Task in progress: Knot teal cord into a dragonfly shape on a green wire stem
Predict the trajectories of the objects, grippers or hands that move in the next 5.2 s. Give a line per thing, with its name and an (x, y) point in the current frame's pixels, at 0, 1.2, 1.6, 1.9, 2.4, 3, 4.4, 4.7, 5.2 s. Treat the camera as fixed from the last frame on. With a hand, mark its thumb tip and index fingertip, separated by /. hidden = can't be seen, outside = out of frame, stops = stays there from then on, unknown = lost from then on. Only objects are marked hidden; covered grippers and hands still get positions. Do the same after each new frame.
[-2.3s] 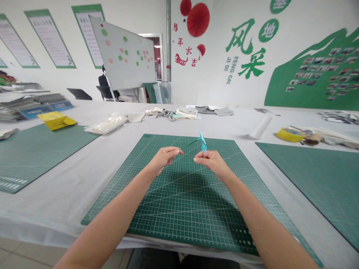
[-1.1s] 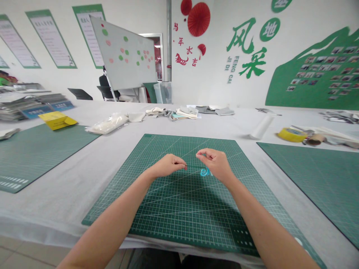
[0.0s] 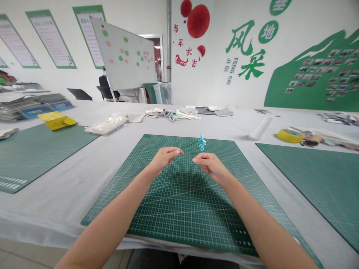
teal cord dragonfly on green wire stem: (201, 142) (199, 165) (212, 182) (207, 144) (200, 138) (198, 136) (200, 137) stops
left hand: (181, 151)/(183, 154) (183, 163)/(186, 167) (186, 172)/(189, 177) (184, 156)/(187, 160) (183, 154)/(185, 156) (182, 154)/(186, 153) (184, 155)/(187, 155) stops
right hand: (194, 160)/(195, 162) (196, 155)/(195, 157) (197, 159)/(198, 161) (198, 157)/(199, 158) (194, 158)/(195, 159) (192, 161)/(194, 162) (188, 160)/(185, 155) (189, 157)/(189, 161) (189, 158)/(189, 163)

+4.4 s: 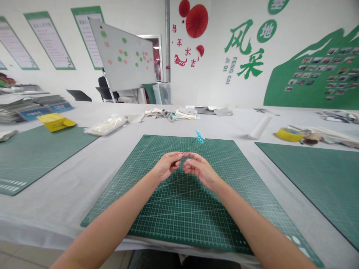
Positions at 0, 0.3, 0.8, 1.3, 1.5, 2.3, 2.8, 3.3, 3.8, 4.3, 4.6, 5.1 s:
teal cord dragonfly on green wire stem: (199, 137) (199, 139) (200, 139) (199, 138) (199, 139) (202, 142) (205, 150) (203, 173) (218, 178) (206, 149) (200, 145) (199, 149)
left hand: (183, 155)/(187, 156) (184, 156)/(187, 156) (184, 155)/(186, 156) (185, 157)/(185, 156) (184, 157)/(185, 156) (184, 156)/(184, 155) (184, 159)/(186, 158) (186, 164)/(191, 164) (191, 171)/(195, 171) (184, 157)/(186, 157) (181, 155)/(182, 153) (178, 156)/(181, 155)
right hand: (187, 160)/(185, 155) (189, 157)/(189, 161) (189, 159)/(188, 163) (189, 159)/(188, 163) (189, 159)/(187, 163) (189, 161)/(186, 164) (187, 164)/(185, 166) (196, 156)/(193, 157) (200, 155)/(200, 157) (191, 166)/(192, 168) (188, 167)/(188, 170) (186, 167)/(184, 172)

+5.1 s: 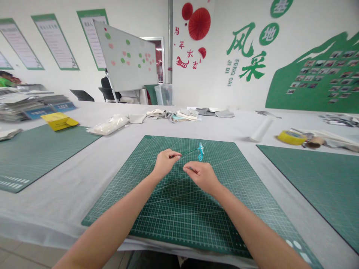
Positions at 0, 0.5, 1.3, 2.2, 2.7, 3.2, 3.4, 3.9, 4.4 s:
teal cord dragonfly on green wire stem: (200, 150) (206, 182) (215, 159) (201, 146) (199, 152) (204, 181) (207, 184) (218, 176) (202, 144)
left hand: (179, 157)/(182, 156) (187, 168)/(191, 169) (187, 163)/(190, 163) (181, 154)/(182, 154) (179, 157)/(181, 157) (186, 168)/(190, 170) (187, 170)/(191, 174) (188, 170)/(192, 169) (181, 153)/(182, 153)
right hand: (186, 168)/(184, 173) (196, 160)/(192, 161) (194, 161)/(194, 163) (191, 164)/(190, 168) (187, 168)/(184, 171) (196, 159)/(192, 160) (197, 158)/(193, 160) (194, 161)/(194, 163) (191, 164)/(191, 167)

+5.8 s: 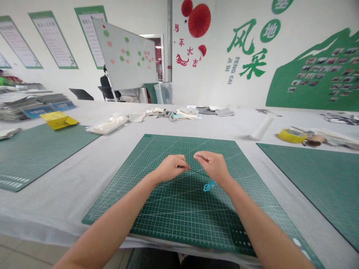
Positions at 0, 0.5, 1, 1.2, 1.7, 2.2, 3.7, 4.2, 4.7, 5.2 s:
teal cord dragonfly on green wire stem: (209, 185) (220, 178) (205, 147) (205, 146) (208, 155) (210, 186) (206, 149) (208, 159) (211, 160) (213, 187)
left hand: (188, 169)/(193, 173) (191, 171)/(194, 171) (183, 155)/(185, 155) (182, 154)/(184, 154) (184, 159)/(187, 160) (190, 171)/(193, 173) (182, 156)/(185, 155) (184, 161)/(188, 161) (185, 163)/(187, 167) (190, 172)/(194, 174)
right hand: (196, 157)/(193, 158) (192, 164)/(193, 165) (189, 166)/(189, 169) (187, 166)/(187, 170) (189, 166)/(185, 168) (196, 159)/(192, 160) (187, 167)/(185, 172) (186, 168)/(184, 172) (188, 165)/(184, 165) (194, 159)/(195, 162)

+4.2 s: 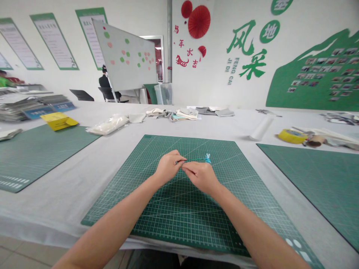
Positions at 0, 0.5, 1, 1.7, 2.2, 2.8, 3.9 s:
teal cord dragonfly on green wire stem: (208, 159) (211, 161) (213, 188) (209, 154) (209, 153) (206, 148) (207, 148)
left hand: (183, 161)/(188, 162) (184, 163)/(186, 167) (190, 173)/(193, 175) (188, 163)/(190, 163) (187, 162)/(189, 160) (186, 161)/(188, 159) (186, 159)/(187, 157)
right hand: (185, 168)/(183, 173) (188, 165)/(183, 165) (194, 160)/(194, 162) (191, 163)/(192, 164) (193, 166)/(187, 149) (184, 164)/(185, 167) (186, 166)/(183, 168)

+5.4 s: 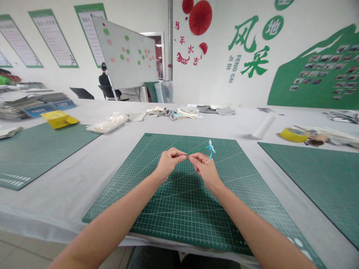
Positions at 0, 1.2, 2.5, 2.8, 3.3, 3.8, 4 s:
teal cord dragonfly on green wire stem: (210, 149) (206, 151) (221, 173) (215, 156) (207, 145) stops
left hand: (186, 157)/(187, 156) (182, 157)/(184, 157) (192, 167)/(193, 167) (188, 158)/(188, 158) (183, 153)/(184, 152) stops
right hand: (189, 157)/(188, 160) (194, 158)/(191, 158) (197, 160)/(197, 162) (195, 160)/(194, 162) (190, 160)/(189, 162) (188, 161)/(186, 164) (188, 161)/(185, 164)

